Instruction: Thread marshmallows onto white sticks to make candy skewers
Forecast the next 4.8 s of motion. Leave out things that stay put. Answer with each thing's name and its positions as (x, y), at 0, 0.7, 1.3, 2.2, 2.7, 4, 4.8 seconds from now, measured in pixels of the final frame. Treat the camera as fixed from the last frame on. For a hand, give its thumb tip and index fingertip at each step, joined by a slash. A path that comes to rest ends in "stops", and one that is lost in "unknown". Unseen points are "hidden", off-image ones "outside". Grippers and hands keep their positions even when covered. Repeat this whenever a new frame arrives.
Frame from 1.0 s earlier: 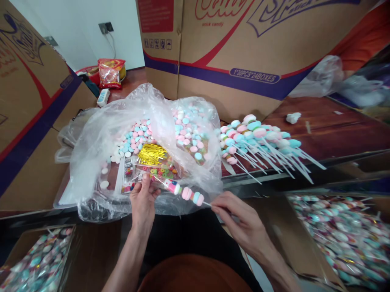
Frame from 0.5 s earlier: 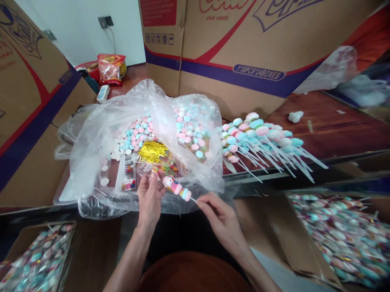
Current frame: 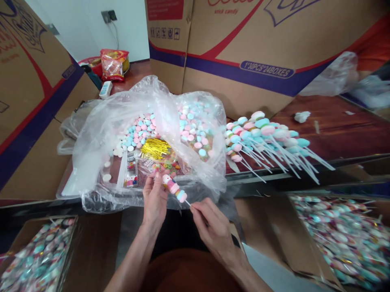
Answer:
marshmallow skewer: (174, 188) (169, 176) (157, 175) (127, 173) (125, 171) (147, 167) (151, 170)
clear printed candy wrapper: (157, 170) (168, 175) (159, 178) (128, 176) (126, 173) (147, 169) (150, 172)
left hand: (161, 173)/(160, 174) (176, 181)/(178, 180) (167, 185)/(172, 186) (127, 190)/(135, 195) (128, 186)/(131, 186) (143, 183)/(145, 188) (147, 186)/(145, 193)
right hand: (196, 207)/(190, 211) (186, 197)/(179, 198) (170, 201)/(170, 212) (163, 150)/(162, 151) (163, 150)/(163, 151) (150, 183)/(153, 188) (152, 186)/(156, 190)

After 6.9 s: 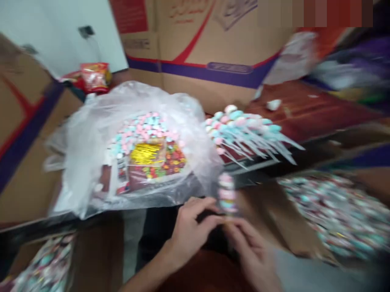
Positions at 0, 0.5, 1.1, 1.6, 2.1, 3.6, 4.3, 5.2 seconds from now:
marshmallow skewer with green ring: hidden hidden hidden hidden hidden (171, 186) (167, 188) (162, 189)
clear printed candy wrapper: hidden (120, 178) (148, 194) (164, 190) (160, 180) (144, 181) (143, 182) (146, 176)
left hand: (211, 213)/(213, 204) (120, 177)/(120, 175) (144, 191)/(145, 191) (158, 186)/(159, 190) (148, 174)/(150, 178) (137, 178)/(143, 181) (137, 177)/(140, 180) (149, 177)/(152, 177)
right hand: (218, 228)/(211, 225) (239, 187)/(242, 187) (151, 191)/(154, 196) (175, 182)/(183, 198) (236, 134)/(237, 139) (192, 193)/(188, 197) (185, 197)/(181, 202) (174, 199)/(174, 208)

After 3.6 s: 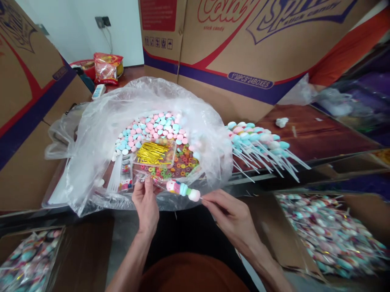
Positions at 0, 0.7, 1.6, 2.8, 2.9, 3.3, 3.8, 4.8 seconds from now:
marshmallow skewer with green ring: (183, 190) (178, 191) (172, 191) (172, 188) (171, 188) (168, 189) stops
left hand: (150, 177)/(153, 181) (148, 177)/(149, 179) (162, 177)/(162, 178) (161, 177)/(160, 178) (161, 177)/(160, 178) (157, 176)/(158, 177) (157, 175)/(160, 175) (161, 177)/(165, 181)
right hand: (205, 200)/(200, 204) (196, 203)/(191, 208) (185, 204)/(183, 213) (190, 199)/(182, 197) (187, 200)/(179, 200) (180, 201)/(177, 206) (179, 199)/(174, 205) (182, 195)/(179, 202)

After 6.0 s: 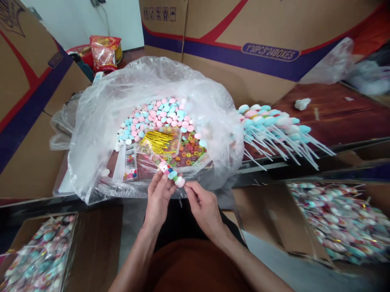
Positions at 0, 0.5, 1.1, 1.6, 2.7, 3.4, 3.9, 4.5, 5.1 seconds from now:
marshmallow skewer with green ring: (172, 174) (168, 175) (170, 169) (167, 175) (167, 178) (164, 172) (163, 174) (158, 169) (156, 160)
clear printed candy wrapper: (155, 161) (155, 163) (154, 156) (145, 167) (154, 166) (156, 165) (152, 167) (156, 167) (157, 160)
left hand: (166, 171)/(169, 169) (162, 168)/(173, 173) (161, 167)/(169, 165) (147, 157)/(154, 159) (158, 164)/(164, 165) (174, 171)/(179, 175) (152, 158)/(159, 161) (160, 164)/(167, 165) (169, 169)/(176, 167)
right hand: (188, 188)/(182, 190) (182, 189)/(174, 188) (183, 184)/(180, 189) (187, 188)/(179, 189) (181, 189)/(174, 191) (179, 185)/(172, 188) (182, 186)/(175, 190) (180, 188)/(177, 196) (177, 189)/(179, 203)

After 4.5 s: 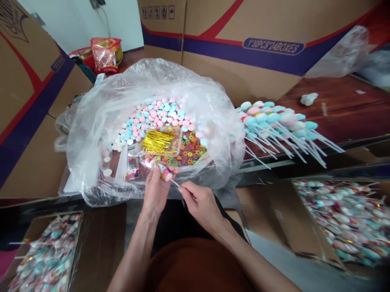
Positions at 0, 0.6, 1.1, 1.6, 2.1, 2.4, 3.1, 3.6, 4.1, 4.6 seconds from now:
marshmallow skewer with green ring: (158, 169) (156, 160) (148, 159) (138, 163) (131, 164) (133, 162) (135, 158) (141, 155) (158, 153) (164, 157)
clear printed candy wrapper: (156, 167) (157, 160) (150, 161) (139, 164) (131, 165) (133, 163) (135, 159) (142, 157) (159, 154) (164, 160)
gold twist tie: hidden hidden hidden hidden hidden hidden hidden (145, 171) (157, 169) (162, 179)
left hand: (160, 164)/(167, 165) (169, 168)/(176, 167) (161, 171)/(167, 169) (149, 180)/(156, 173) (135, 177)/(140, 180) (136, 176)/(139, 180) (139, 171)/(137, 172) (145, 170)/(141, 171) (156, 171)/(159, 173) (160, 173)/(160, 181)
right hand: (180, 188)/(178, 196) (178, 189)/(180, 202) (174, 189)/(180, 204) (153, 182)/(155, 198) (168, 146)/(169, 148) unknown

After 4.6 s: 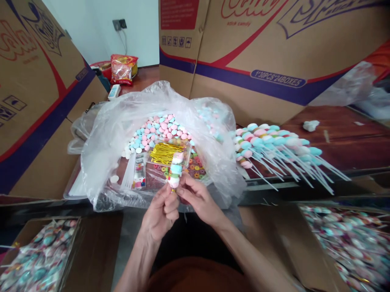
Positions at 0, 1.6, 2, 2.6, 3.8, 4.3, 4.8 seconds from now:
marshmallow skewer with green ring: (176, 170) (253, 218) (258, 208) hidden hidden hidden hidden
clear printed candy wrapper: (175, 172) (252, 218) (260, 212) hidden hidden hidden hidden
gold twist tie: (173, 191) hidden (268, 234) hidden hidden hidden hidden
clear printed candy wrapper: hidden hidden hidden (140, 169) (197, 189) (187, 177) (172, 177)
right hand: (176, 187)/(179, 193) (262, 225)/(248, 224) unknown

